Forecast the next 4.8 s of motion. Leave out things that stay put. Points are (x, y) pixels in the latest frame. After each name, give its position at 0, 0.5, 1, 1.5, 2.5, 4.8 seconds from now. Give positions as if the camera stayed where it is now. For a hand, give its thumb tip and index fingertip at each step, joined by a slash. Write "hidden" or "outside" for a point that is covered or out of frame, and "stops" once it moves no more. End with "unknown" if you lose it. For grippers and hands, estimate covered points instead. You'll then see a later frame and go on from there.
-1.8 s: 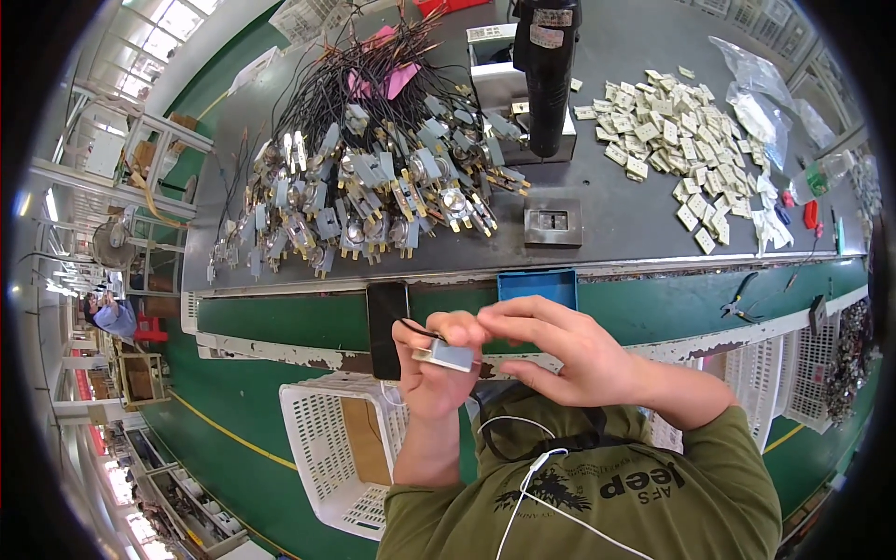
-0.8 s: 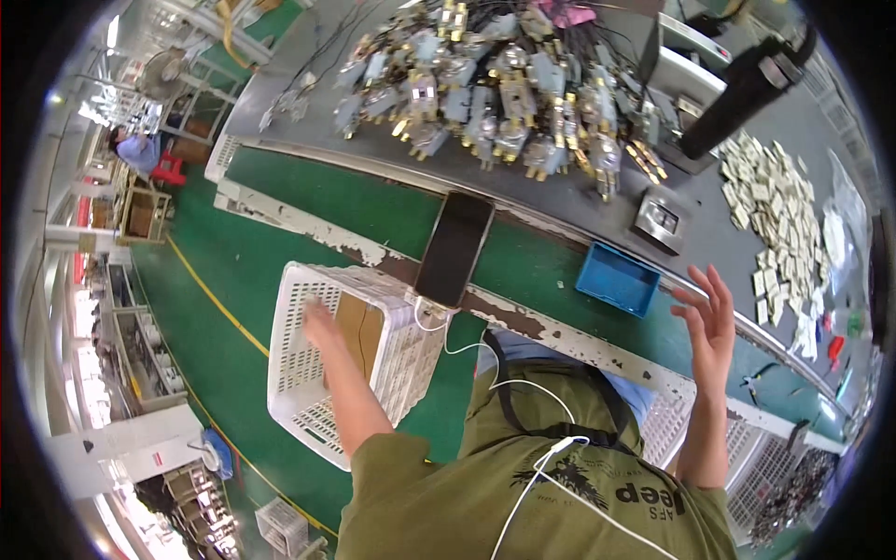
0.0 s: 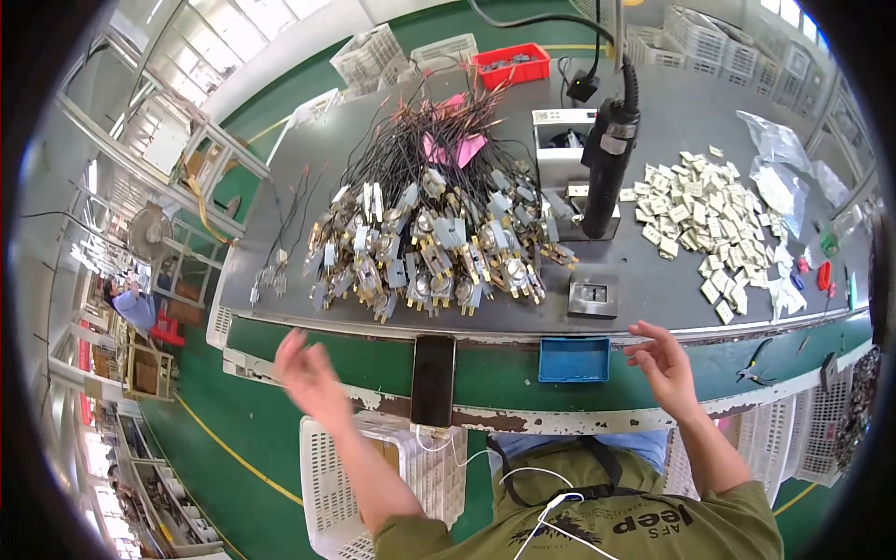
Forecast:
grey thermostat switch with black wire: hidden hidden (414, 224) (410, 356) (531, 409) (575, 376)
left hand: (322, 350)/(304, 342) (418, 237)/(397, 216) (424, 224)/(403, 228) (395, 347)/(434, 316) (540, 432)/(522, 374) (582, 408)/(568, 355)
right hand: (641, 356)/(640, 323) (627, 371)/(623, 343) (622, 376)/(615, 352) (688, 284)/(700, 251) (668, 251)/(678, 234) (591, 392)/(585, 366)

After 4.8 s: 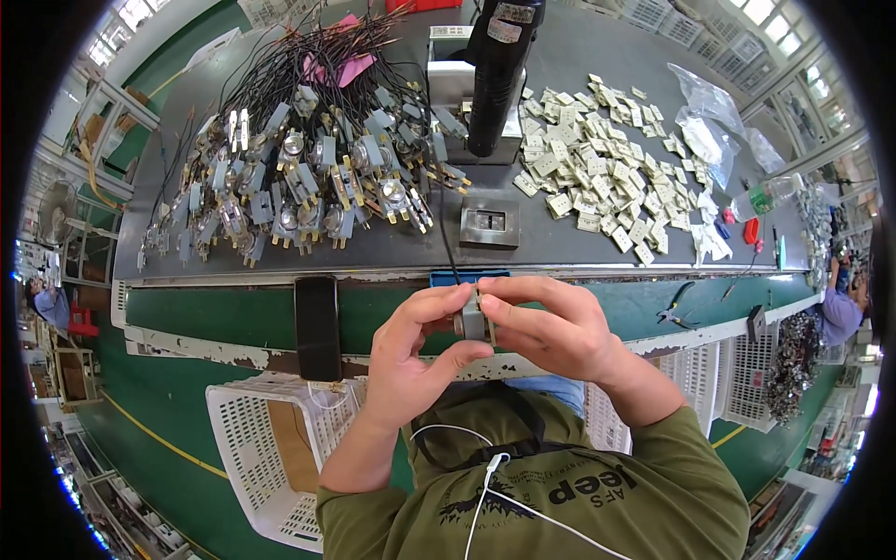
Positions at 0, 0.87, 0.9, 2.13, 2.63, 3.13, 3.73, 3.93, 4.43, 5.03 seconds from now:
grey thermostat switch with black wire: (472, 316) (365, 333) (352, 335) hidden hidden hidden hidden hidden hidden hidden
grey thermostat switch with black wire: hidden hidden hidden hidden hidden hidden (344, 154) (405, 210) (498, 364) (466, 307)
small cream ceramic cover plate: (489, 319) (350, 331) (339, 336) hidden hidden hidden hidden hidden hidden hidden
small cream ceramic cover plate: hidden hidden hidden hidden hidden hidden hidden hidden (587, 221) (473, 274)
left hand: (485, 354)/(461, 291) (329, 345)/(344, 304) (321, 351)/(331, 309) (194, 361)/(184, 361) unknown
right hand: (494, 335)/(482, 304) (483, 335)/(464, 301) (487, 332)/(468, 299) (558, 286)/(552, 255) (544, 299)/(536, 269) (547, 298)/(543, 268) (528, 305)/(521, 277) (518, 303)/(512, 273) (597, 230)/(601, 208) (503, 300)/(492, 275)

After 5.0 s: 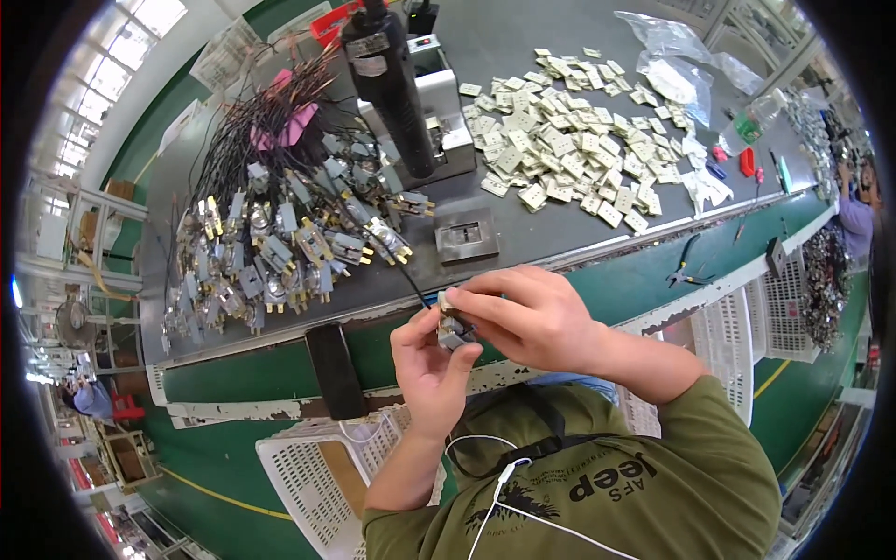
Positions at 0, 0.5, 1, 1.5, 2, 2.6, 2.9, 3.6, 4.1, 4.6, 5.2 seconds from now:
grey thermostat switch with black wire: (452, 330) (454, 334) (452, 333) (462, 335) (462, 334) (317, 404) (277, 464) hidden hidden hidden hidden
grey thermostat switch with black wire: hidden hidden hidden hidden hidden hidden hidden hidden hidden (282, 271) (418, 409)
small cream ceramic cover plate: (445, 301) (470, 315) (485, 329) (480, 337) (474, 333) (308, 413) hidden hidden hidden hidden hidden
left hand: (478, 354)/(432, 315) (476, 360)/(436, 320) (475, 367)/(431, 317) (487, 369)/(444, 321) (486, 366)/(447, 316) (322, 418)/(298, 393) (279, 460)/(267, 460) (322, 456)/(330, 450) (254, 212)/(227, 196) (253, 263)/(271, 245) (432, 429)/(368, 354)
right hand: (484, 318)/(460, 300) (494, 342)/(469, 318) (493, 355)/(474, 311) (494, 348)/(468, 323) (493, 345)/(463, 327) (505, 327)/(475, 316) (512, 310)/(489, 294) (515, 297)/(495, 285) (481, 323)/(453, 312) (528, 302)/(511, 286) (569, 194)/(564, 181)

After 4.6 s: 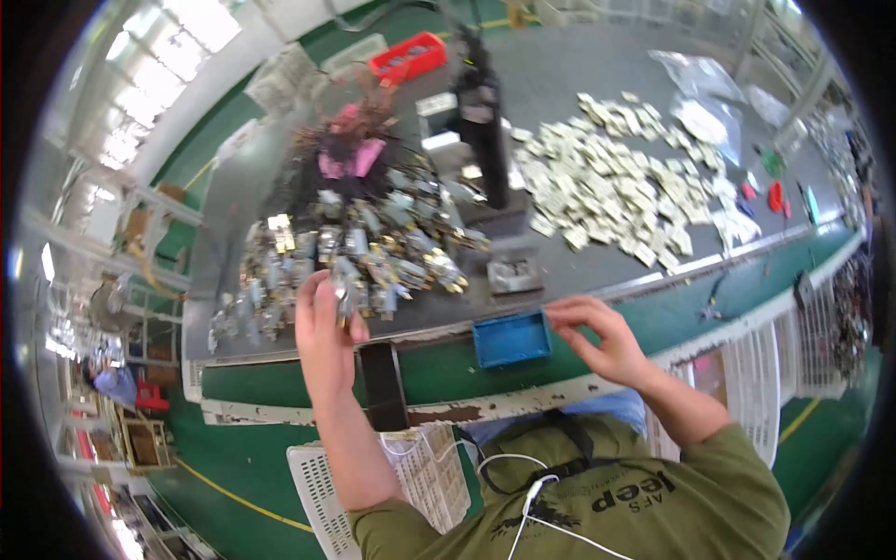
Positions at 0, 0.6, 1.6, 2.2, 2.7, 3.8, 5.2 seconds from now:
grey thermostat switch with black wire: (344, 291) (464, 419) (485, 356) (499, 358) (496, 355) (296, 446) hidden
small cream ceramic cover plate: hidden (594, 225) (513, 348) (516, 361) (506, 358) hidden hidden
left hand: (319, 281)/(335, 267) (476, 436)/(422, 369) (481, 375)/(460, 331) (506, 383)/(484, 341) (506, 376)/(486, 335) (297, 462)/(276, 439) (308, 476)/(299, 474)
right hand: (566, 332)/(552, 317) (606, 233)/(602, 222) (523, 371)/(503, 328) (523, 377)/(511, 343) (524, 370)/(501, 350) (540, 357)/(521, 343) (561, 333)/(546, 317)

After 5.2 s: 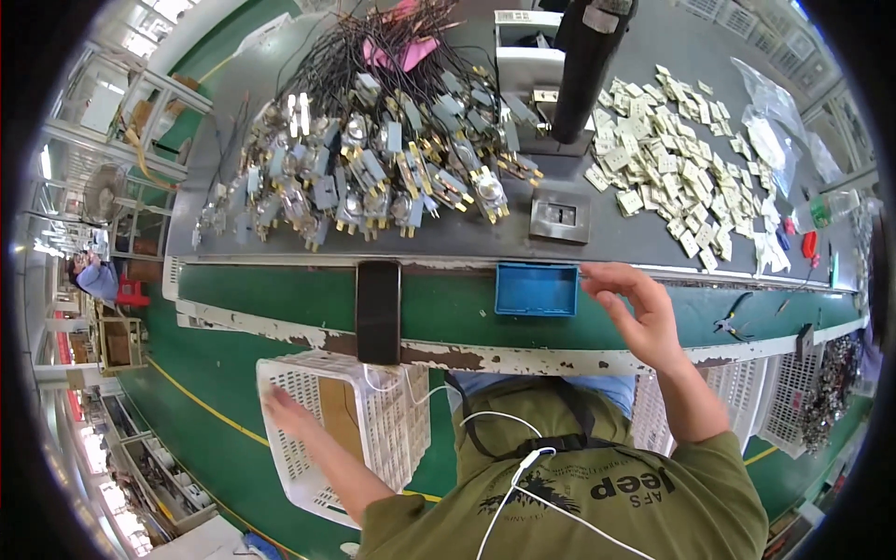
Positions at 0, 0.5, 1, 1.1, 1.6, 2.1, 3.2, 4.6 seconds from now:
grey thermostat switch with black wire: (489, 192) (489, 192) (528, 278) (543, 311) (521, 364) (520, 328) (533, 328) (537, 328)
small cream ceramic cover plate: hidden hidden hidden hidden (666, 185) (600, 239) (573, 318) (552, 333)
left hand: (275, 398)/(266, 394) (276, 380)/(270, 378) (503, 302)/(510, 261) (532, 315)/(549, 278) (543, 372)/(545, 328) (535, 349)/(477, 260) (547, 369)/(526, 302) (551, 369)/(528, 301)
right hand: (600, 300)/(589, 277) (585, 286)/(586, 243) (542, 269)/(527, 235) (554, 311)/(548, 254) (665, 196)/(666, 179) (624, 251)/(617, 222) (564, 347)/(556, 291) (555, 345)/(550, 312)

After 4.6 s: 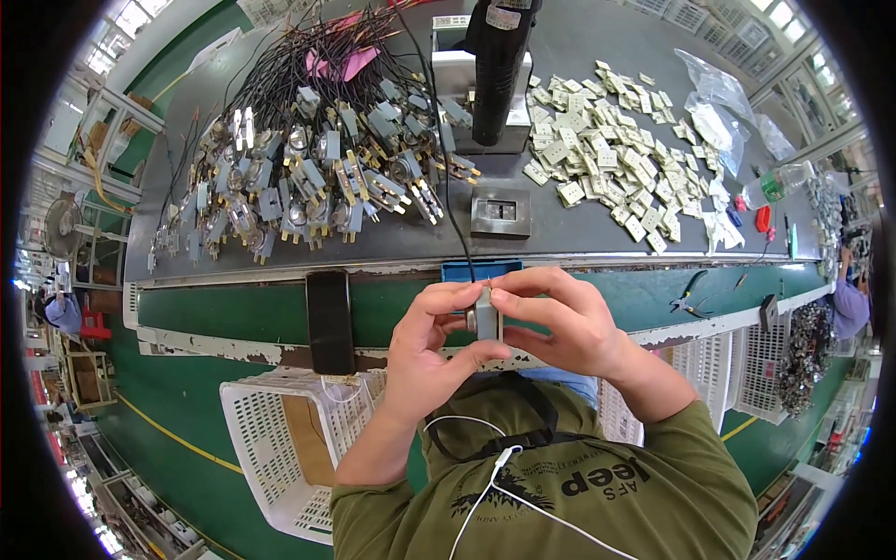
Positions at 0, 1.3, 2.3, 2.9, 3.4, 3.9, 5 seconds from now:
grey thermostat switch with black wire: (484, 316) (380, 365) hidden hidden hidden hidden hidden
grey thermostat switch with black wire: hidden hidden hidden (272, 199) (432, 395) (437, 328) (472, 311)
small cream ceramic cover plate: (500, 321) (381, 373) hidden hidden hidden hidden hidden
small cream ceramic cover plate: hidden hidden hidden hidden (624, 179) (598, 187) (493, 312)
left hand: (504, 357)/(473, 292) (396, 382)/(370, 339) (265, 406)/(262, 407) (292, 181)/(282, 176) (454, 395)/(393, 307) (447, 342)/(391, 251) (484, 343)/(460, 284)
right hand: (505, 334)/(494, 298) (475, 354)/(451, 329) (532, 307)/(520, 285) (530, 319)/(518, 296) (619, 188)/(620, 163) (592, 207)/(592, 171) (500, 332)/(493, 283)

